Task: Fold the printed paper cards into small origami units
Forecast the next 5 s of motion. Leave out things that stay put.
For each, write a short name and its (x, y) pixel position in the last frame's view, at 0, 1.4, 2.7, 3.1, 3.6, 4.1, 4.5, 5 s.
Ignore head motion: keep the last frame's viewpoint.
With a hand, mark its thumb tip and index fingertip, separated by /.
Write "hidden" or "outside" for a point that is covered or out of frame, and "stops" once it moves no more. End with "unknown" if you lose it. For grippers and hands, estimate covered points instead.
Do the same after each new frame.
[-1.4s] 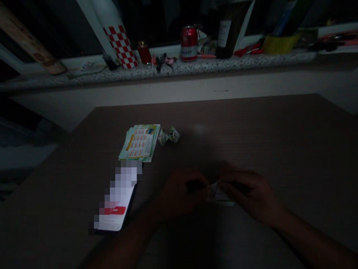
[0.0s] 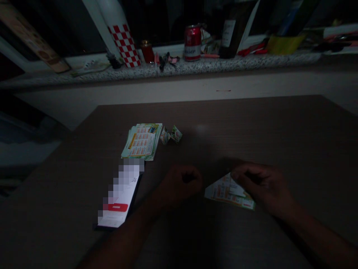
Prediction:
partly folded printed paper card: (230, 193) (227, 214) (226, 200) (216, 196) (213, 194) (204, 183) (215, 199) (214, 189)
left hand: (201, 187)/(200, 190) (223, 210)/(198, 216) (215, 196)/(208, 200) (215, 183)/(212, 190) (214, 179)/(211, 184) (203, 167)/(201, 174) (217, 183)/(213, 176) (204, 195)/(211, 169)
right hand: (231, 174)/(230, 181) (228, 187)/(224, 197) (227, 180)/(225, 187) (220, 188)/(219, 192) (225, 197)/(223, 200) (229, 196)/(234, 204) (221, 185)/(214, 182) (219, 175)/(210, 173)

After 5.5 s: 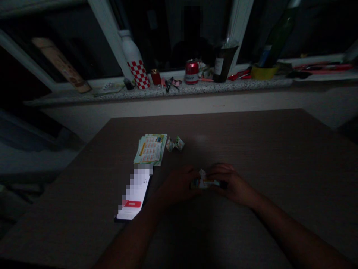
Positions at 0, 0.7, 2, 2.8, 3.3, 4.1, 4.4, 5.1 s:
left hand: (202, 193)/(201, 181) (203, 189)/(205, 180) (198, 186)/(199, 186) (200, 181)/(198, 183) (201, 181)/(197, 181) (200, 180)/(193, 182) (198, 180)/(192, 182) (187, 181)/(184, 183)
right hand: (210, 187)/(205, 181) (208, 186)/(203, 180) (210, 186)/(208, 185) (209, 180)/(207, 181) (208, 179)/(207, 181) (206, 180)/(207, 178) (208, 182)/(208, 178) (220, 180)/(209, 177)

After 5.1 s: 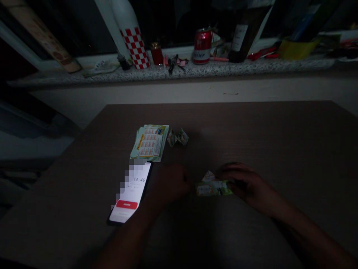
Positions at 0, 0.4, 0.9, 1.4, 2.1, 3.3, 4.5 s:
partly folded printed paper card: (211, 185) (212, 182) (217, 177) (222, 179) (224, 181) (224, 181) (219, 175)
left hand: (189, 182)/(186, 183) (209, 185)/(205, 170) (214, 184)/(213, 170) (219, 184)/(212, 184) (222, 184)/(215, 191) (223, 184)/(220, 187) (214, 179)/(215, 179)
right hand: (229, 184)/(217, 179) (228, 184)/(217, 178) (223, 179)/(221, 177) (223, 184)/(223, 171) (226, 184)/(230, 168) (221, 186)/(219, 184) (234, 178)/(238, 162)

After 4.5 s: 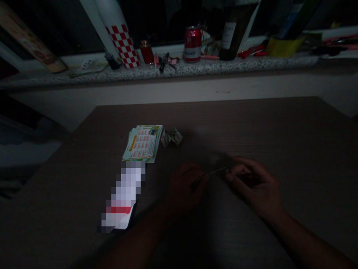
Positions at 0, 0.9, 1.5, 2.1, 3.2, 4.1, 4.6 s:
partly folded printed paper card: (213, 173) (208, 170) (208, 173) (207, 174) (209, 175) (216, 201) (208, 199)
left hand: (208, 178)/(209, 178) (213, 180)/(213, 185) (214, 182)/(211, 191) (217, 182)/(217, 181) (215, 178)/(215, 186) (217, 211)/(209, 216) (211, 184)/(208, 191)
right hand: (228, 176)/(231, 160) (223, 185)/(221, 182) (221, 180)/(226, 166) (223, 178)/(224, 171) (223, 178)/(230, 170) (216, 190)/(215, 185) (218, 187)/(218, 179)

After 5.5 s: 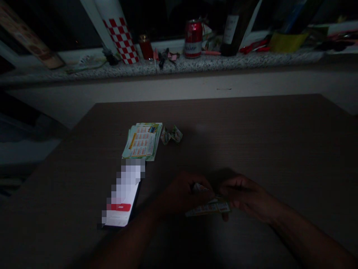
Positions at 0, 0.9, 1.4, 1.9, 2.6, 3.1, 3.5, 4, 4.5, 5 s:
partly folded printed paper card: (208, 204) (206, 205) (206, 206) (203, 200) (208, 196) (206, 176) (207, 177) (207, 176) (207, 172) (206, 172)
left hand: (215, 196)/(212, 200) (214, 195)/(212, 197) (214, 195)/(212, 199) (211, 189)/(210, 194) (212, 188)/(211, 192) (201, 182)/(200, 168) (200, 189)/(199, 176) (202, 186)/(202, 183) (201, 182)/(201, 183) (201, 176)/(203, 167)
right hand: (221, 193)/(223, 206) (216, 197)/(224, 208) (215, 199)/(227, 211) (214, 193)/(219, 203) (217, 191)/(215, 195) (221, 178)/(218, 176) (221, 186)/(215, 179) (220, 185)/(216, 182) (220, 181)/(214, 175) (217, 176)/(216, 177)

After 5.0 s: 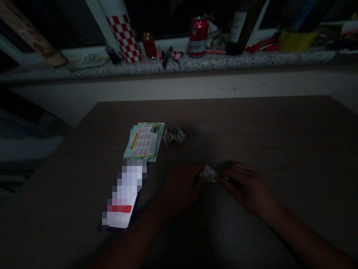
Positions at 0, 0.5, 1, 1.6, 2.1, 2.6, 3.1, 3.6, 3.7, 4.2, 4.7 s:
left hand: (204, 178)/(206, 169) (203, 176)/(206, 170) (203, 175)/(204, 173) (203, 174)/(204, 176) (203, 176)/(204, 176) (203, 174)/(204, 176) (203, 174)/(203, 176) (214, 180)/(206, 174) (213, 179)/(205, 174) (196, 179)/(196, 169) (191, 179)/(195, 179)
right hand: (220, 180)/(219, 181) (219, 177)/(217, 178) (219, 177)/(217, 178) (218, 178)/(215, 177) (213, 179)/(211, 179) (225, 179)/(222, 179) (221, 180)/(219, 179) (215, 179)/(214, 179) (215, 179)/(214, 179) (215, 179)/(213, 178) (216, 179)/(211, 168)

